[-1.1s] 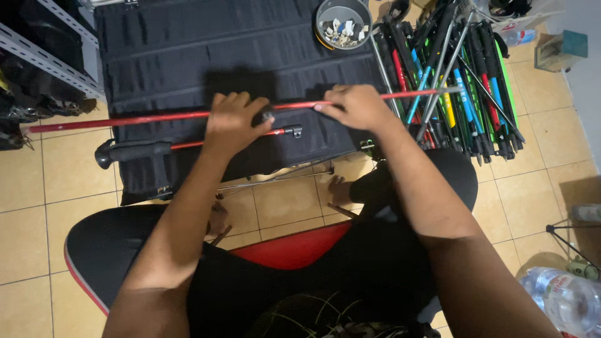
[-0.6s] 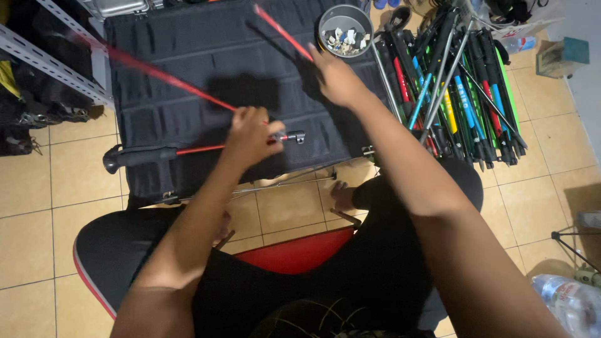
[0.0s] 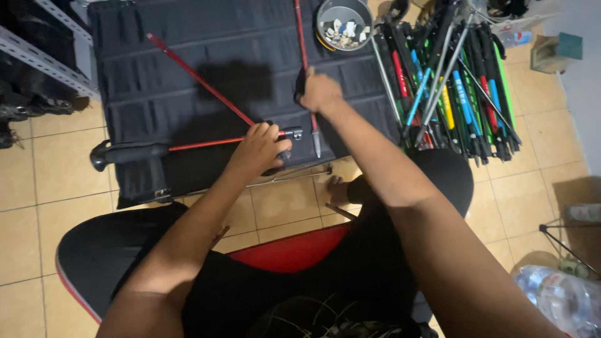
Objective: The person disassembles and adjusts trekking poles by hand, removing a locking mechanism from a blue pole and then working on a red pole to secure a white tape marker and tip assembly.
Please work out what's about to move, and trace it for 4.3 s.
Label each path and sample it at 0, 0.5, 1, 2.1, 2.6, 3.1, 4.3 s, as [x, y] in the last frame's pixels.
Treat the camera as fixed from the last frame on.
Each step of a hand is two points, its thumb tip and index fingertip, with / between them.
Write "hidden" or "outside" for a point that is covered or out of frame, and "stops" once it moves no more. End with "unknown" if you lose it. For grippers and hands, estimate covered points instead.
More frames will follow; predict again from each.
red pole middle tube: [212, 92] [281, 57] [306, 51] [322, 61] [316, 52] [307, 40] [451, 64]
thin red pole section with tip: [306, 70] [312, 70] [312, 70] [312, 70] [316, 64] hidden hidden
red pole section with black handle: [195, 146] [195, 146] [196, 145] [295, 94] [305, 71] [308, 57] [463, 71]
left hand: [280, 165]/[284, 149] [307, 164]/[300, 162] [249, 140]/[241, 125] [290, 143]/[304, 132] [288, 151]/[283, 121] [289, 151]/[283, 120] [301, 147]/[292, 117]
right hand: [304, 97]/[311, 78] [275, 103]/[285, 106] [318, 96]/[324, 87] [288, 110]/[296, 107] [305, 99]/[325, 74] [314, 93]/[327, 74] [465, 87]/[468, 82]

